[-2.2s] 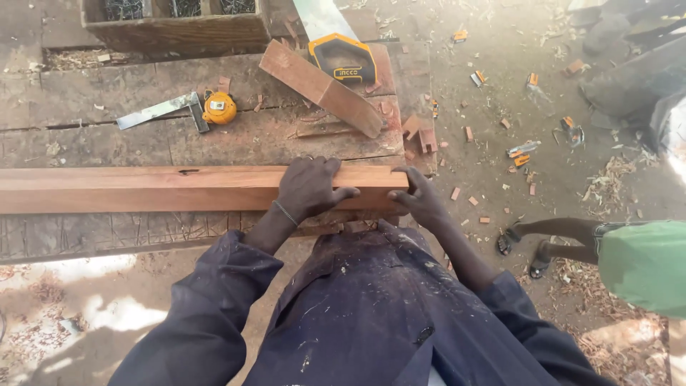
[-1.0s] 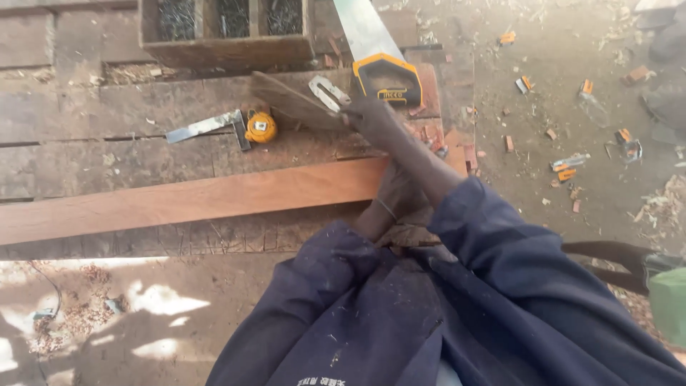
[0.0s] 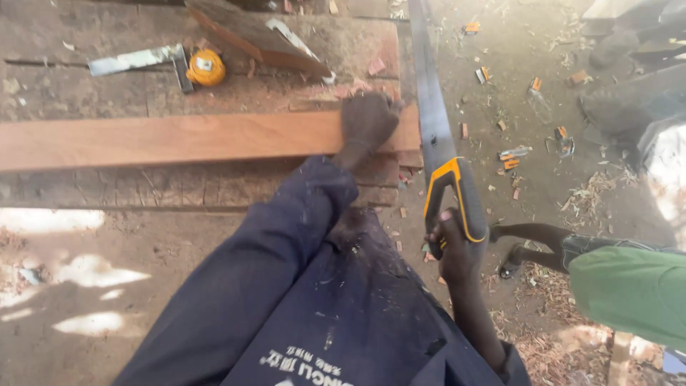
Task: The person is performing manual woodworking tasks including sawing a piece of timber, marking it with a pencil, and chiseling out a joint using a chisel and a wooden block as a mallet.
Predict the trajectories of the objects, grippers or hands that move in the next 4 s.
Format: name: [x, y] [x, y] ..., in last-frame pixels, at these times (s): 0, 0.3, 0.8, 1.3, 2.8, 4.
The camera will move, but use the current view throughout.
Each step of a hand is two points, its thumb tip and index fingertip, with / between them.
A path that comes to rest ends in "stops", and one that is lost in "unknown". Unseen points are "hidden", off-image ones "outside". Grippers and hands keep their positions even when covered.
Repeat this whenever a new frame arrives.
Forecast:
long reddish timber beam: [204, 138] [219, 137] [220, 142] [216, 142] [230, 138] [223, 140]
hand saw with yellow and black handle: [438, 145] [434, 189] [435, 208] [433, 203] [471, 212] [454, 253]
left hand: [400, 102]/[388, 122] [399, 101]/[384, 118] [399, 101]/[385, 117] [399, 102]/[384, 117] [378, 158]/[364, 98] [375, 158]/[360, 111]
right hand: [444, 212]/[440, 228] [437, 257]/[433, 279] [438, 279]/[440, 304] [437, 273]/[435, 299] [486, 284]/[483, 244] [460, 323]/[472, 344]

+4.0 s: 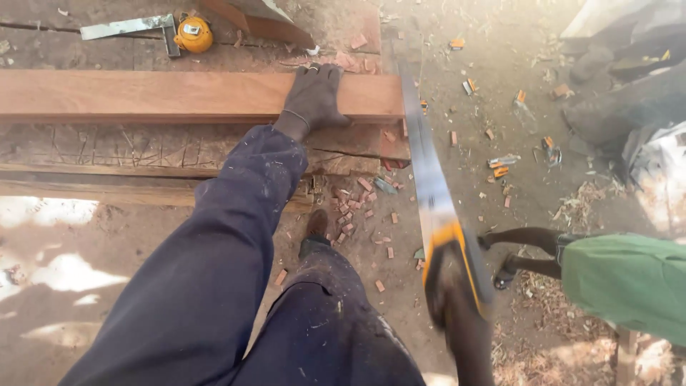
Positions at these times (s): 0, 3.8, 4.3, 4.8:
hand saw with yellow and black handle: [433, 198] [414, 109] [416, 86] [418, 94]
right hand: [442, 273]/[454, 291] [414, 164]/[415, 178] [414, 140]/[415, 150] [416, 163]/[418, 171]

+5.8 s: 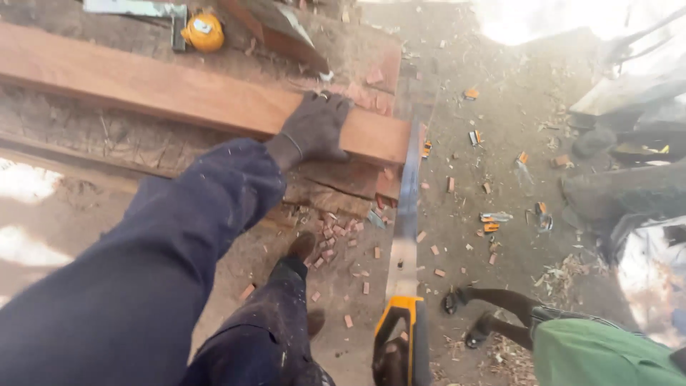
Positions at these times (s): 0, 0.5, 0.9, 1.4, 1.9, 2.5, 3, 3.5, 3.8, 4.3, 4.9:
long reddish timber beam: [209, 98] [185, 99] [167, 96] [176, 89] [105, 65] [112, 75] stops
hand saw with yellow and black handle: [404, 257] [409, 239] [415, 145] [430, 114] outside [362, 15] stops
wooden block mallet: [273, 34] [273, 34] [273, 34] [273, 34] [273, 34] [269, 31] [421, 37] [531, 127] [522, 125] [535, 150] [543, 141]
slotted flat metal chisel blade: [297, 26] [297, 26] [297, 26] [297, 26] [297, 26] [297, 26] [297, 26] [297, 26] [299, 41] [288, 32] [281, 5]
left hand: [350, 157]/[347, 103] [345, 152]/[345, 106] [346, 152]/[348, 101] [348, 154]/[349, 107] [353, 147]/[356, 98] [297, 67]/[293, 72] [298, 42]/[284, 5] [284, 6]/[283, 7] [289, 11]/[292, 9] [280, 5]/outside outside
right hand: [396, 258]/[392, 269] [405, 317]/[412, 293] [413, 210]/[415, 221] [443, 160]/[437, 181] outside [295, 69]/[304, 54] [422, 90]/[427, 92] [488, 185]/[497, 181] [484, 182]/[490, 178] [490, 204]/[500, 197] [489, 197]/[504, 195]

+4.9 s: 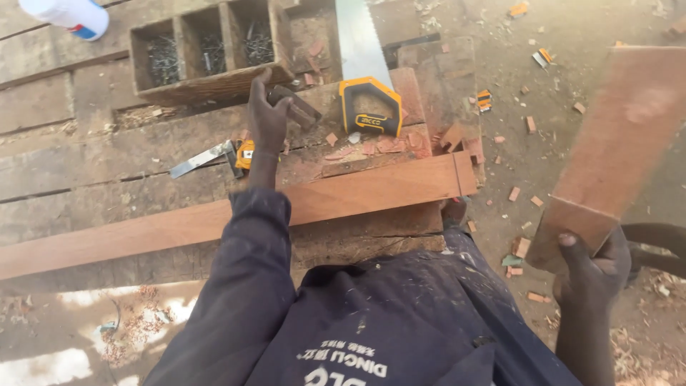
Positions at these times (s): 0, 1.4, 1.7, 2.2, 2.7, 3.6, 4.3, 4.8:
wooden block mallet: [611, 155] outside [546, 186] [539, 198] [685, 178] [620, 190] [620, 176] outside
slotted flat metal chisel blade: [297, 108] [537, 144] [513, 145] [507, 149] [538, 141] [517, 167] [533, 147] [519, 159]
left hand: [292, 97]/[276, 72] [547, 162]/[539, 153] [530, 163]/[521, 160] [511, 166]/[505, 162] [549, 145]/[545, 152] [525, 171]/[514, 180] [558, 149]/[541, 159] [544, 164]/[528, 168]
right hand: [562, 232]/[581, 217] outside [540, 256]/[562, 234] [523, 255]/[542, 240] [622, 228]/[648, 224] [569, 256]/[589, 250] [566, 236]/[586, 228] outside

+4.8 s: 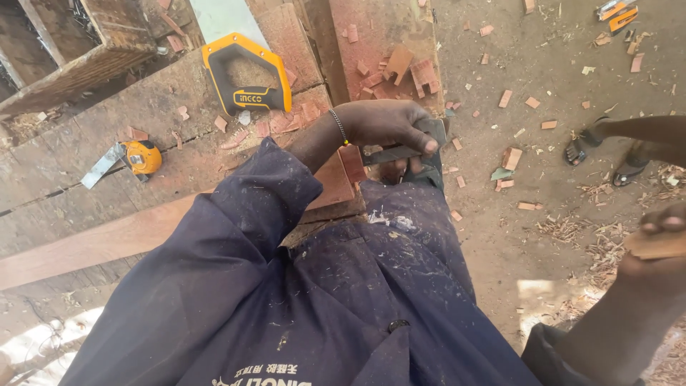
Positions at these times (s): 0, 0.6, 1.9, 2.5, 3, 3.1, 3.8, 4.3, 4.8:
wooden block mallet: [656, 244] [590, 158] [584, 153] [450, 188] [442, 207] [455, 196] [503, 179] [517, 192] [426, 220]
slotted flat metal chisel blade: [405, 147] [392, 147] [403, 142] [393, 153] [385, 167] [379, 160] [394, 155] [382, 168] [376, 167]
left hand: [438, 149]/[424, 151] [417, 153]/[415, 151] [432, 142]/[428, 146] [426, 159]/[426, 162] [411, 166]/[408, 163] [409, 165]/[408, 159] [406, 160]/[391, 150] [396, 149]/[375, 162] [385, 156]/[375, 161]
right hand: [676, 232]/[671, 219] [500, 220]/[507, 205] [510, 221]/[539, 210] [434, 263]/[460, 223] [432, 273]/[461, 232] [449, 262]/[478, 235] [461, 235]/[483, 231] [468, 247]/[497, 225] [444, 282]/[451, 275]

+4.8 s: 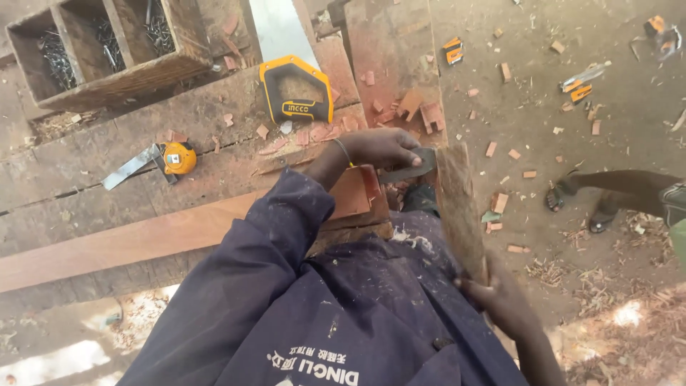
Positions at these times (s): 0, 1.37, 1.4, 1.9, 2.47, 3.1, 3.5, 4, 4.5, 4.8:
long reddish timber beam: [182, 231] [182, 231] [182, 231] [182, 231] [182, 231] [182, 231] [180, 227] [208, 209] [201, 216] [207, 210]
hand saw with yellow and black handle: [289, 59] [289, 59] [289, 59] [289, 59] [289, 59] [273, 33] [291, 19] [440, 128] [425, 199] [421, 229]
wooden block mallet: [461, 209] [582, 192] [526, 201] [463, 233] [483, 161] [214, 85] stops
slotted flat metal chisel blade: [409, 168] [418, 175] [418, 176] [414, 185] [387, 139] [187, 128] stops
left hand: [417, 160]/[407, 165] [430, 177]/[434, 180] [426, 179]/[429, 181] [426, 182]/[430, 182] [387, 122]/[393, 117] [247, 211]/[230, 172] [276, 226]/[272, 194] [312, 208]/[302, 171] [319, 213]/[294, 166] [318, 209]/[281, 162]
right hand: [472, 276]/[478, 270] [500, 290]/[493, 294] [486, 291]/[488, 281] [466, 292]/[475, 291] [430, 231]/[487, 200] [259, 131]/[263, 106] [320, 101]/[308, 73] [444, 204]/[444, 226] [439, 266]/[446, 259] [437, 299]/[441, 283]

